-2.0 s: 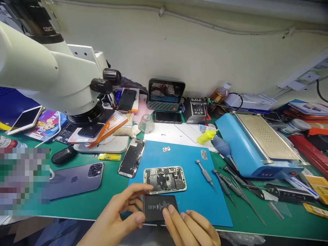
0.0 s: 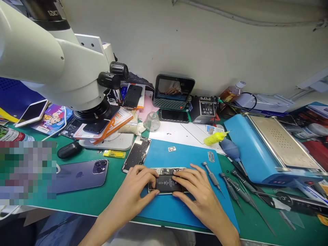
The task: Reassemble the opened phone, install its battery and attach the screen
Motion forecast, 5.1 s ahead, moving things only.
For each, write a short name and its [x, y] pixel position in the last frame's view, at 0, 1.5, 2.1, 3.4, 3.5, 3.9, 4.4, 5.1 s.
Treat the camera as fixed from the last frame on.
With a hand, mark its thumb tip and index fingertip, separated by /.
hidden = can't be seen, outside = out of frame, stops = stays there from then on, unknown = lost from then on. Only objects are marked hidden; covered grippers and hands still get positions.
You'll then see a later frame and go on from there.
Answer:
black phone screen assembly: [137, 154] [137, 154] [137, 154] [137, 154] [137, 154] [137, 154] [136, 153] [169, 156]
left hand: [155, 188]/[152, 189] [164, 202]/[164, 186] [162, 200]/[166, 187] [162, 197]/[165, 187] [163, 198]/[166, 185] [136, 175]/[137, 166] [133, 164]/[127, 147] [160, 159]/[158, 156]
right hand: [175, 190]/[172, 178] [178, 194]/[172, 183] [173, 196]/[166, 189] [168, 183]/[162, 185] [173, 182]/[166, 184] [171, 186]/[165, 185] [201, 183]/[193, 182] [178, 186]/[172, 185]

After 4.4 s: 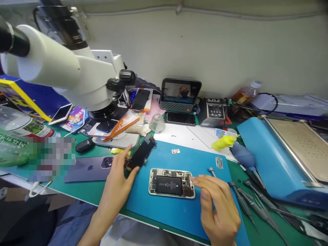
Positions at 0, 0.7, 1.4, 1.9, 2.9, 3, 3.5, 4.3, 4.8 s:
black phone screen assembly: [141, 153] [172, 158] [178, 162] [178, 165] stops
left hand: [136, 162]/[132, 146] [162, 159]/[161, 157] [159, 164]/[163, 160] [156, 166]/[163, 163] stops
right hand: [203, 187]/[193, 184] [178, 188]/[172, 186] [171, 184]/[165, 179] [172, 182]/[166, 178] [166, 183]/[160, 179] [166, 184]/[160, 179] [164, 184]/[160, 178] [162, 183]/[159, 180] [158, 184]/[157, 181]

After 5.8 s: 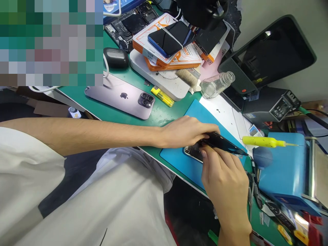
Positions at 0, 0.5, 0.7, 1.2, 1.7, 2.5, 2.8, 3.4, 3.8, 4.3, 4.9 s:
right hand: [204, 152]/[202, 148] [202, 151]/[201, 149] [201, 151]/[201, 148] [205, 152]/[205, 148] [201, 151]/[201, 147] [200, 151]/[198, 149] [197, 150]/[197, 148] [203, 156]/[202, 152] [214, 161]/[210, 157] [212, 157]/[208, 153] [202, 156]/[203, 151]

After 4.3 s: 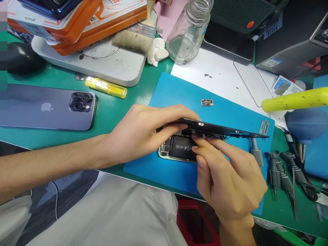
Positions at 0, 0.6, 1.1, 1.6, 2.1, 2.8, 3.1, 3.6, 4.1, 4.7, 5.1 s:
black phone screen assembly: [213, 129] [212, 127] [213, 131] [215, 132] [217, 131] [215, 128] [213, 127] [213, 131] [222, 127] [223, 131] [217, 126]
small metal connector cover plate: [207, 103] [207, 103] [207, 103] [207, 103] [207, 103] [207, 103] [207, 103] [207, 103] [207, 103] [241, 92] [240, 122]
left hand: [180, 123]/[197, 123] [182, 124]/[196, 122] [180, 125]/[196, 123] [184, 126]/[196, 127] [184, 125]/[195, 126] [184, 124]/[196, 122] [183, 125]/[198, 117] [182, 127]/[203, 109] [185, 126]/[215, 112] [209, 137]/[220, 135] [208, 140]/[210, 139]
right hand: [201, 152]/[194, 147] [187, 152]/[186, 145] [196, 152]/[189, 149] [236, 158]/[228, 153] [229, 155]/[221, 150] [225, 154]/[217, 152] [226, 156]/[218, 152] [232, 162]/[223, 152] [270, 104]/[250, 97] [243, 92]/[247, 84] [260, 163]/[246, 164]

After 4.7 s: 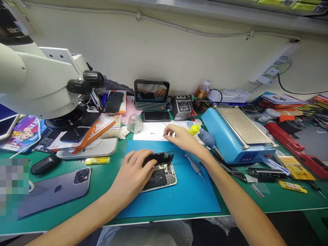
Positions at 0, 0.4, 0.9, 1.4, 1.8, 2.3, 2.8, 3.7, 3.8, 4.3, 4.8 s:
small metal connector cover plate: [165, 136] [171, 150] [181, 172] [175, 166] [164, 164] [159, 166] [158, 166] [161, 163] [161, 164] hidden hidden
gray precision screwdriver: [195, 167] [195, 167] [195, 167] [195, 167] [195, 167] [195, 167] [195, 167] [195, 167] [195, 167] [193, 165] [196, 157]
left hand: [151, 165]/[156, 162] [155, 167]/[158, 166] [157, 169]/[159, 169] [157, 169]/[160, 168] [157, 169]/[160, 167] [159, 172]/[163, 170] [159, 174]/[165, 169] [159, 175]/[164, 169] [159, 175]/[164, 168] [162, 175]/[164, 168] [166, 176]/[166, 165]
right hand: [161, 138]/[163, 134] [184, 168]/[182, 172] [189, 171]/[179, 164] [181, 163]/[177, 167] [170, 163]/[167, 166] [168, 164]/[166, 167] [168, 164]/[165, 166] [170, 169]/[164, 167] [172, 169]/[164, 168] [186, 160]/[189, 153] [190, 154]/[193, 150]

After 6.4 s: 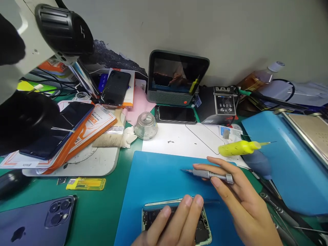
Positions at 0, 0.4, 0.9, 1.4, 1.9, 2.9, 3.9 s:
opened white phone body: [175, 227] [177, 227] [183, 229] [181, 226] [181, 226] [180, 224] [183, 227]
black phone screen assembly: [180, 204] [179, 205] [174, 201] [172, 196] stops
gray precision screwdriver: [208, 175] [261, 177] outside [245, 245] [241, 245] [236, 241] outside
left hand: [196, 222]/[202, 206] [196, 228]/[201, 209] [193, 232]/[199, 218] [192, 235]/[196, 218] [190, 233]/[195, 219] [192, 234]/[195, 216] [190, 234]/[196, 220]
right hand: [215, 174]/[209, 158] [268, 174]/[282, 155] [263, 231]/[283, 207] [227, 225]/[240, 198] [226, 229]/[237, 197] [223, 226]/[234, 195] [234, 234]/[271, 209]

